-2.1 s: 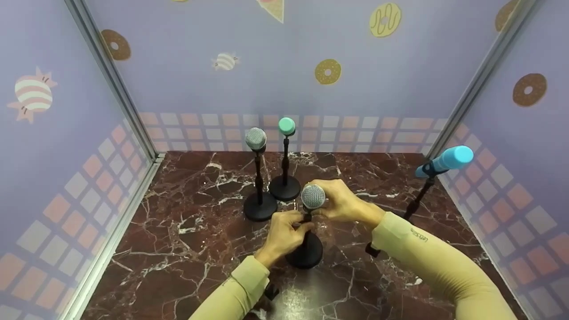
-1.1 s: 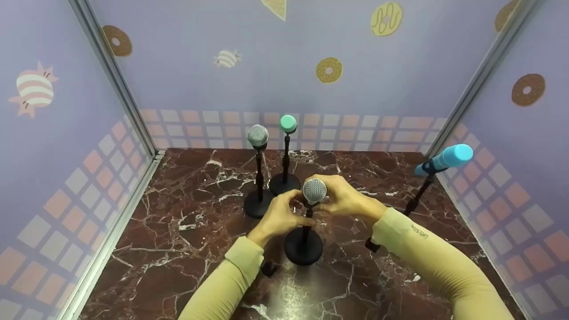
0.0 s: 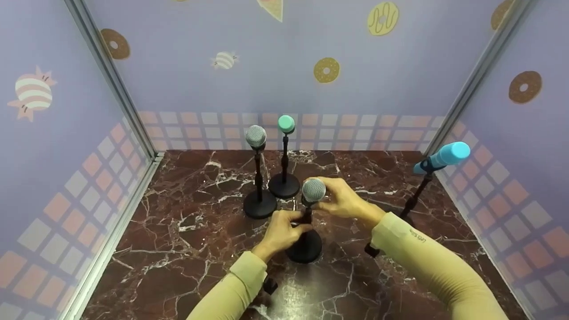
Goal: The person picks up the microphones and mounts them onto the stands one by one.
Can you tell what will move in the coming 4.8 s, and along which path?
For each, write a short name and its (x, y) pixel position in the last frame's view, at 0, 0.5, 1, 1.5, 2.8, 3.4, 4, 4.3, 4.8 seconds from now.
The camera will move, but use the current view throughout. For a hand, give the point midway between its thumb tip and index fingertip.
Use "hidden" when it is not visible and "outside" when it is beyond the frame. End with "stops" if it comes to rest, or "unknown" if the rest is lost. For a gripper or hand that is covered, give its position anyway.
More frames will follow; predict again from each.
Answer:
left hand: (309, 221) (312, 223) (315, 219) (315, 218) (317, 212) stops
right hand: (306, 193) (310, 196) (312, 199) (315, 195) (319, 200) (310, 229) (308, 228) (308, 226) (313, 229)

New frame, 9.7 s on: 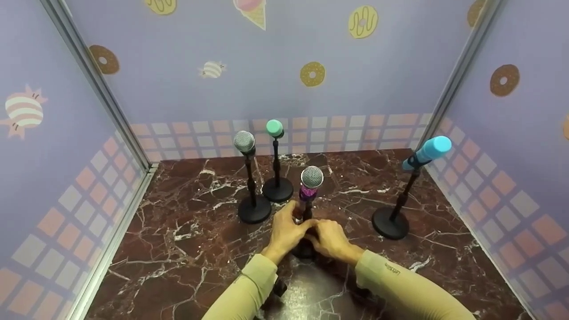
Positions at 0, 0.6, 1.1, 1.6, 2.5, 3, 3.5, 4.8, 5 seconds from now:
purple glitter microphone with silver mesh head: (309, 188) (309, 188) (309, 188) (309, 188) (312, 173) stops
left hand: (308, 212) (310, 205) (311, 204) (311, 203) (312, 194) stops
right hand: (304, 229) (304, 227) (306, 217) (306, 219) (303, 214) stops

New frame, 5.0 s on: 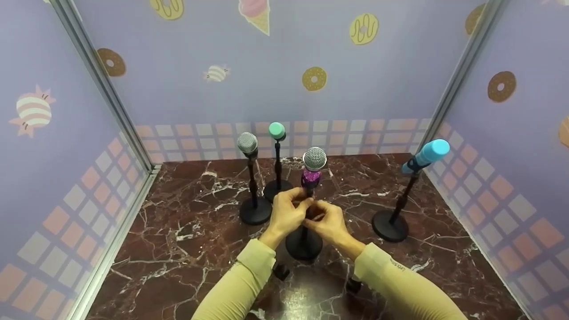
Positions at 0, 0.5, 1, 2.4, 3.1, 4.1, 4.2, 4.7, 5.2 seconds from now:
left hand: (309, 195) (309, 195) (310, 195) (308, 195) (308, 195) (309, 196) (309, 196) (302, 213) (300, 236)
right hand: (301, 214) (299, 213) (301, 214) (300, 213) (298, 213) (299, 215) (299, 215) (307, 218) (302, 237)

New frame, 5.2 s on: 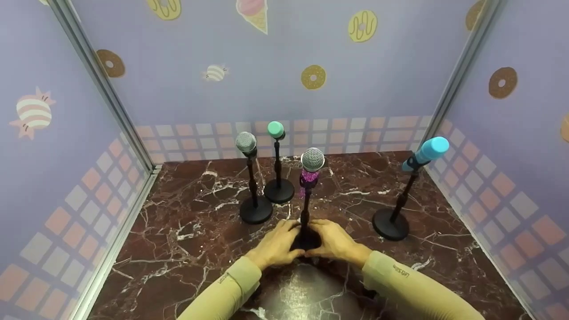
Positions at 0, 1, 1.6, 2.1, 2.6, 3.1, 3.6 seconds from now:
purple glitter microphone with silver mesh head: (309, 174) (309, 174) (323, 165) (331, 157) (334, 151) (333, 147) (331, 142)
black microphone stand with round base: (305, 220) (305, 221) (318, 209) (325, 200) (328, 193) (328, 188) (326, 183)
left hand: (300, 235) (297, 242) (309, 232) (315, 223) (318, 217) (318, 212) (318, 206)
right hand: (302, 236) (301, 241) (313, 232) (320, 222) (323, 216) (324, 210) (323, 205)

